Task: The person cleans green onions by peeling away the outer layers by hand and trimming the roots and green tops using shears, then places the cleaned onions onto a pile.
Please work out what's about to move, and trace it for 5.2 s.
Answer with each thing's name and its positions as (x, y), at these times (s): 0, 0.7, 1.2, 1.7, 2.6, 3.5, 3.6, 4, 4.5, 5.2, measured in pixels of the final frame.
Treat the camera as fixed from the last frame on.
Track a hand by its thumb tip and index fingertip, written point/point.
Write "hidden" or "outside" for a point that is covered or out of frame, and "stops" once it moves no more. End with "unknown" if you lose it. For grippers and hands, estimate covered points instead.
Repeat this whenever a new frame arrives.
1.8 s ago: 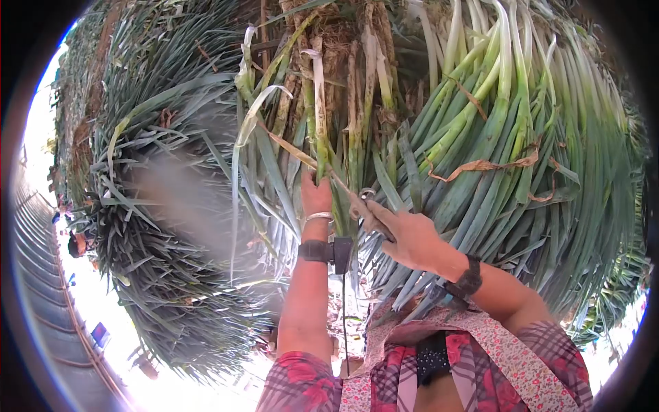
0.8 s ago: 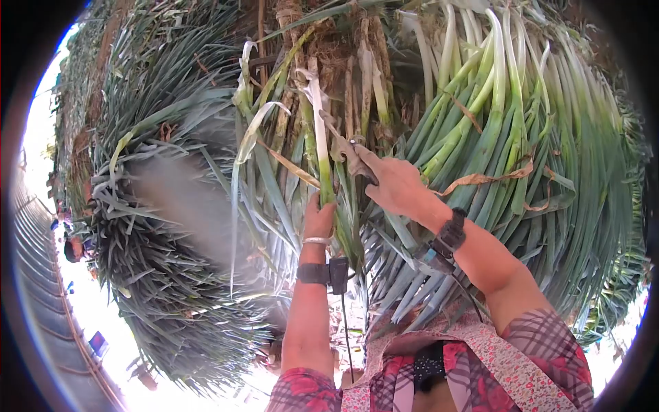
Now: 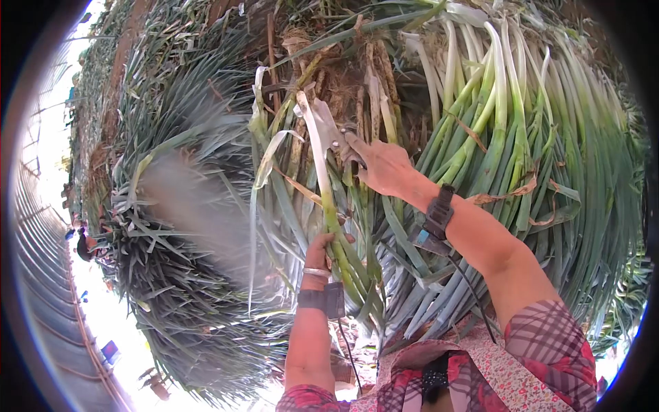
metal shears: (338, 140) (349, 131) (482, 116) (450, 82) (442, 169) (383, 217) (380, 214) (364, 157) (403, 248) (409, 216)
green onion with white stalk: (331, 214) (339, 202) (436, 144) (437, 150) hidden hidden hidden hidden hidden hidden
green onion with white stalk: hidden hidden hidden hidden (384, 170) (348, 197) (345, 198) (348, 207) (357, 203) (375, 223)
left hand: (330, 235)/(342, 222) (355, 228)/(349, 208) (439, 166)/(423, 150) (443, 174)/(425, 158) (530, 314)/(535, 295) (361, 211)/(351, 203) (358, 213)/(349, 205) (360, 222)/(348, 214) (355, 191)/(356, 187) (387, 237)/(377, 234)
right hand: (364, 172)/(353, 137) (384, 166)/(372, 127) (497, 146)/(491, 109) (463, 111)/(459, 92) (474, 197)/(452, 157) (400, 244)/(393, 212) (397, 237)/(390, 203) (383, 183)/(376, 148) (430, 276)/(415, 235) (430, 242)/(421, 201)

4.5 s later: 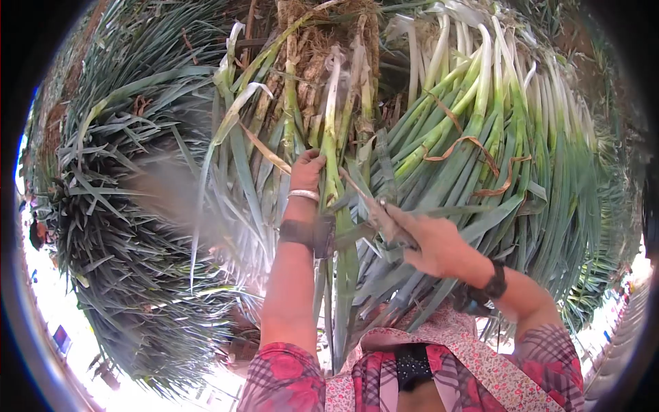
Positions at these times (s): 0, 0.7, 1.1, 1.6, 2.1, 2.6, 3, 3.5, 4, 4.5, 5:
metal shears: (379, 216) (386, 184) (365, 246) (355, 215) (354, 137) (393, 130) (556, 159) (512, 87) (503, 61) (377, 141) (382, 137)
green onion with white stalk: (331, 165) (343, 191) (317, 195) (307, 204) (317, 209) (335, 210) (471, 100) (488, 121) (489, 120) (449, 133) (449, 133)
left hand: (323, 156)/(324, 153) (349, 209)/(337, 206) (321, 208)/(305, 203) (307, 215)/(295, 209) (321, 229)/(310, 212) (357, 229)/(344, 202) (485, 130)/(454, 100) (495, 179)/(479, 132) (499, 184)/(478, 141) (348, 174)/(340, 167) (337, 152)/(323, 147)
right hand: (408, 249)/(394, 203) (406, 214)/(400, 171) (399, 278)/(381, 235) (376, 249)/(365, 207) (368, 169)/(364, 132) (408, 170)/(400, 125) (549, 198)/(561, 157) (521, 115)/(518, 82) (504, 83)/(501, 58) (399, 164)/(386, 129) (399, 170)/(394, 134)

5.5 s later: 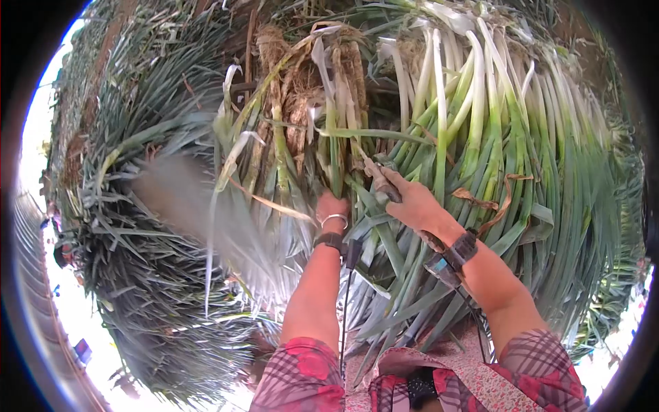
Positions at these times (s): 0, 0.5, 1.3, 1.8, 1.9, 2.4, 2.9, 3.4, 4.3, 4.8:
metal shears: (378, 179) (383, 180) (342, 235) (319, 168) (314, 156) (309, 133) (315, 140) (324, 146) (403, 171) (423, 163)
green onion with white stalk: (336, 180) (323, 204) (300, 198) (302, 218) (303, 220) (308, 227) (302, 230) (318, 241) (507, 189) (507, 189)
outer onion leaf with pale sheath: hidden (249, 32) (471, 184) stops
left hand: (342, 198)/(324, 191) outside (312, 208)/(302, 205) (315, 229)/(305, 228) (316, 230)/(305, 229) (320, 239)/(310, 237) (313, 245)/(301, 243) (329, 257)/(317, 249) (350, 167)/(341, 168) (369, 134)/(333, 130)
right hand: (388, 203)/(388, 170) (396, 205)/(393, 169) (370, 261)/(354, 223) (338, 199)/(330, 158) (335, 187)/(326, 146) (330, 157)/(323, 124) (332, 170)/(326, 133) (343, 171)/(337, 136) (431, 203)/(417, 165) (438, 198)/(434, 157)

